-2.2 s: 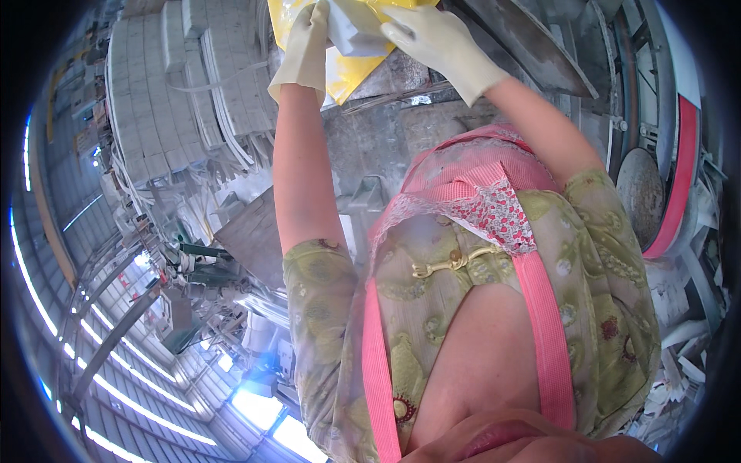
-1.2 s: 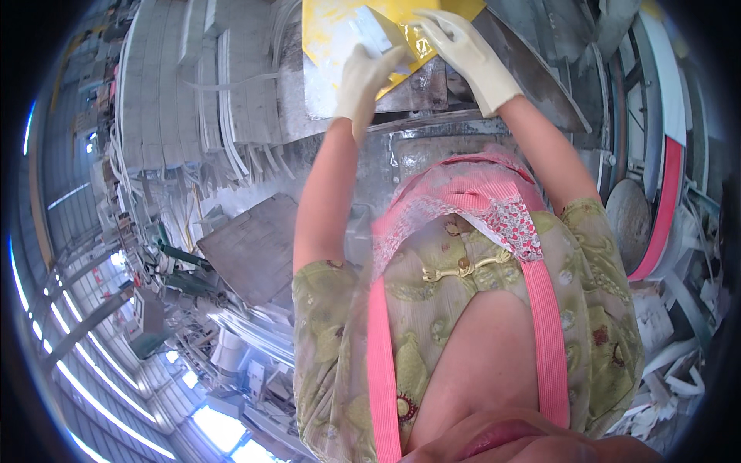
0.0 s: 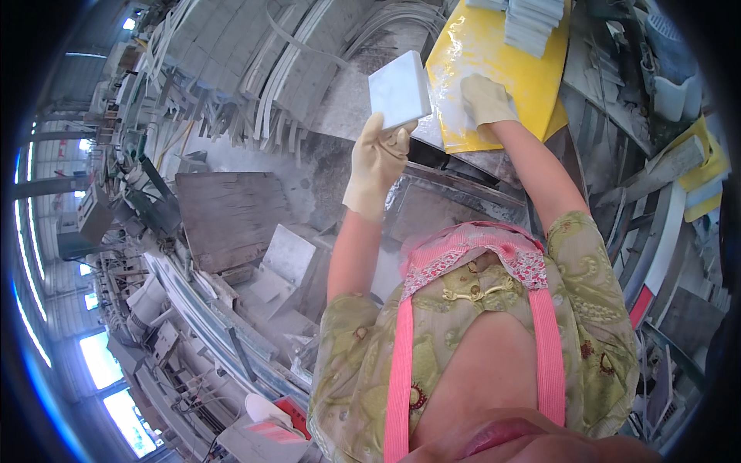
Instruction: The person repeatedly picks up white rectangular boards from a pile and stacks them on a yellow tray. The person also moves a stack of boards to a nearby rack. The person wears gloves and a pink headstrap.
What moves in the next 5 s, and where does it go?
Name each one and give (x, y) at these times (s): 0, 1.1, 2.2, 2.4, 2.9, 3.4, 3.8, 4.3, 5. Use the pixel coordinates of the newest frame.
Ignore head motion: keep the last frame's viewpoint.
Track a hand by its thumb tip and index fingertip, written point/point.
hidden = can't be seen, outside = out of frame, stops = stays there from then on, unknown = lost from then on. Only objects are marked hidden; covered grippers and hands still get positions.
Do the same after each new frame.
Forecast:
white square stone tile: (399, 90) outside outside stops
small stack of white stone tiles: (468, 106) (490, 114) (490, 114) (490, 114) (490, 114) (487, 114) (488, 113) (494, 113) (504, 114)
left hand: (373, 114)/(394, 105) outside outside outside outside (487, 138)/(468, 111) (484, 117)/(469, 114) (488, 102)/(480, 109) (496, 89)/(474, 92)
right hand: (472, 96)/(472, 93) outside unknown

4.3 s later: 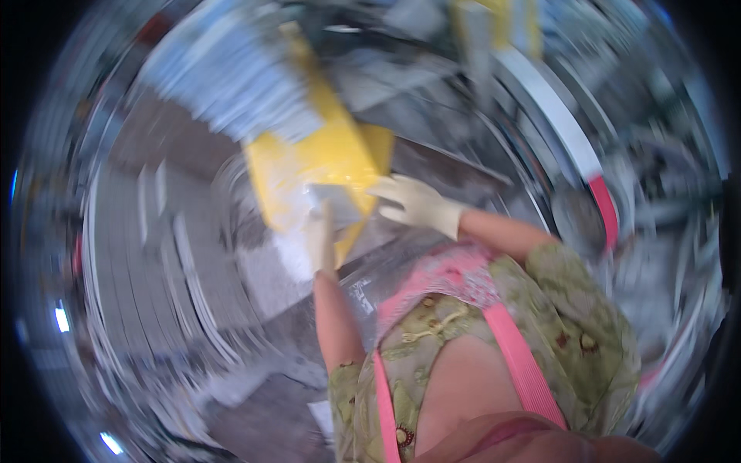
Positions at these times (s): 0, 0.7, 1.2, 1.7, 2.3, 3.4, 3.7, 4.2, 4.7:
small stack of white stone tiles: (335, 206) (338, 202) (335, 207) (332, 207) (318, 207) (342, 201) (331, 207) (326, 208) (340, 208)
white square stone tile: hidden (581, 169) (575, 155) (575, 132) (347, 179) hidden hidden hidden hidden
white square stone tile: hidden hidden hidden hidden hidden (557, 130) (558, 119) (538, 101) (523, 84)
left hand: (326, 200)/(331, 206) (317, 190)/(311, 205) (313, 195)/(311, 210) (322, 196)/(318, 200) (319, 190)/(328, 203) (332, 195)/(306, 199) (324, 201)/(295, 207) (323, 197)/(301, 208) (338, 183)/(314, 198)
right hand: (389, 211)/(375, 188) (576, 179)/(583, 152) (572, 167)/(570, 135) (569, 133)/(572, 121) (334, 193)/(335, 178) (549, 143)/(554, 116) (552, 128)/(555, 107) (539, 112)/(533, 87) (512, 77)/(506, 74)

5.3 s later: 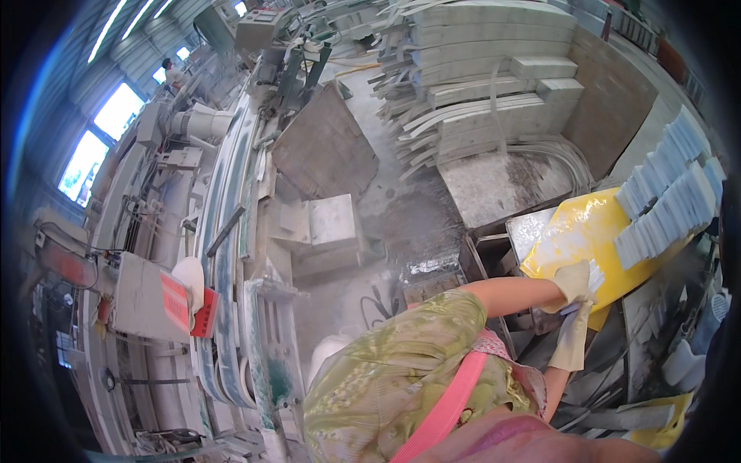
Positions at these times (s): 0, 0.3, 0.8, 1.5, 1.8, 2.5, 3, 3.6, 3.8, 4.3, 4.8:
small stack of white stone tiles: (585, 284) (587, 277) (582, 272) (585, 274) (584, 274) (577, 277) (576, 275) (580, 280) (579, 282) (570, 273) (557, 261)
white square stone tile: hidden hidden hidden hidden hidden hidden hidden (590, 308) (592, 283) hidden hidden
left hand: (593, 296)/(582, 275) (588, 295)/(581, 272) (586, 291)/(577, 266) (588, 293)/(578, 267) (588, 294)/(579, 268) (584, 292)/(573, 265) (584, 290)/(573, 263) (590, 295)/(576, 270) (595, 293)/(579, 266) (586, 279)/(578, 246) (574, 263)/(562, 225)
right hand: (592, 295)/(584, 278) (613, 387)/(622, 373) (597, 415)/(608, 407) (595, 420)/(610, 414) (592, 424)/(608, 418) outside outside (592, 317)/(598, 308) (590, 299)/(592, 290) (609, 373)/(614, 367) (613, 434)/(617, 444)

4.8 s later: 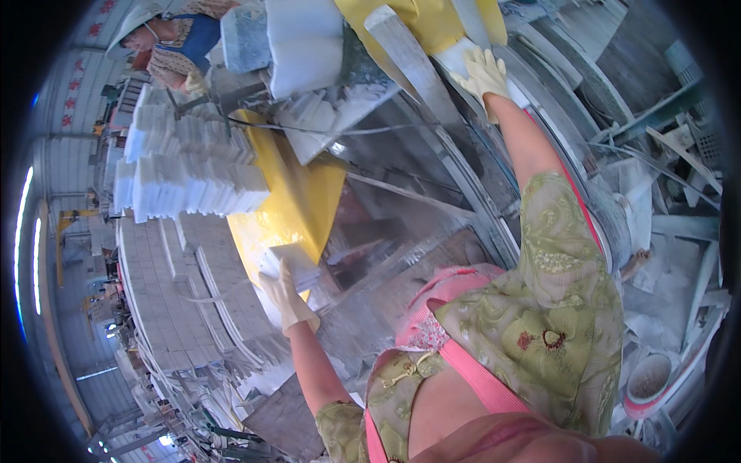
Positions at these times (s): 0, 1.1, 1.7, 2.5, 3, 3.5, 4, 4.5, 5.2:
small stack of white stone tiles: (291, 269) (289, 266) (289, 267) (294, 259) (275, 273) (274, 274) (284, 268) stops
few white square stone tiles: (465, 61) (536, 150) (511, 113) (467, 85) (291, 244) hidden hidden hidden hidden
left hand: (281, 260)/(262, 270) (280, 259)/(269, 262) (280, 257)/(268, 261) (299, 261)/(287, 262) (281, 268)/(262, 274) (284, 267)/(269, 278) (302, 276)/(263, 275) (254, 303)/(256, 290) (279, 286)/(278, 275)
right hand: (455, 74)/(467, 54) (548, 180)/(535, 138) (521, 132)/(513, 103) (460, 102)/(463, 87) (280, 246)/(286, 241) (279, 278)/(278, 253) (292, 238)/(292, 239) (268, 250)/(270, 248) (285, 268)/(250, 255)

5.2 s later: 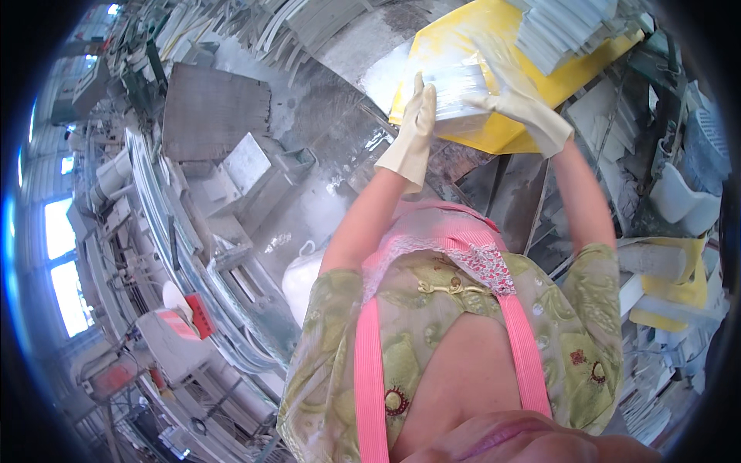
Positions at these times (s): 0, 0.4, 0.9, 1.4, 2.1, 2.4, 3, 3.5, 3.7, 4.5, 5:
small stack of white stone tiles: (456, 98) (449, 96) (456, 110) (383, 9) outside outside stops
left hand: (436, 92)/(435, 75) (444, 93)/(429, 78) (278, 129)/(285, 130) (296, 20)/(303, 21) outside outside outside outside outside outside outside
right hand: (463, 99)/(467, 45) (471, 123)/(440, 69) (485, 144)/(476, 78) (410, 38)/outside outside outside outside outside outside outside outside

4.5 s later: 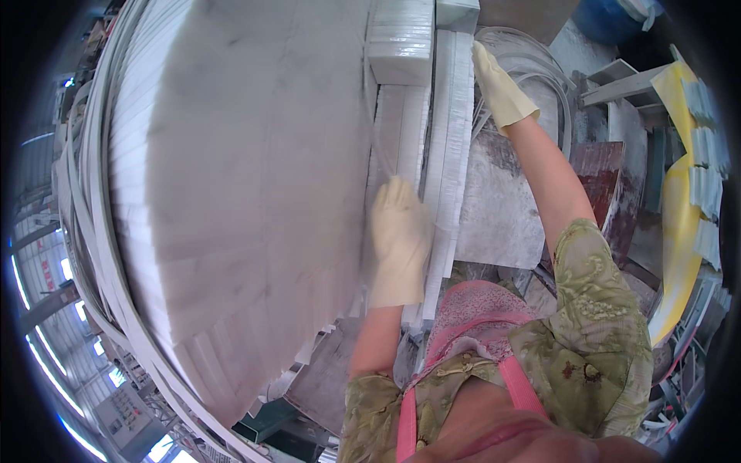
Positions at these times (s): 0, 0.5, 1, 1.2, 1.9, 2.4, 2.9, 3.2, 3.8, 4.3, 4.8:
left hand: (415, 203)/(407, 194) (413, 183)/(385, 159) (411, 187)/(389, 163) (411, 186)/(389, 162) (417, 186)/(394, 161) (412, 183)/(390, 158) (413, 184)/(392, 160) (414, 184)/(392, 159) (414, 185)/(392, 161) (413, 184)/(391, 160) (398, 192)/(379, 166)
right hand: (458, 62)/(464, 35) (436, 32)/(434, 37) (424, 31)/(431, 22) (423, 39)/(429, 24) (388, 65)/(377, 29) (383, 64)/(379, 39) (414, 50)/(420, 56) (416, 48)/(429, 54) (422, 39)/(430, 34) (396, 71)/(432, 33) (389, 93)/(427, 46)

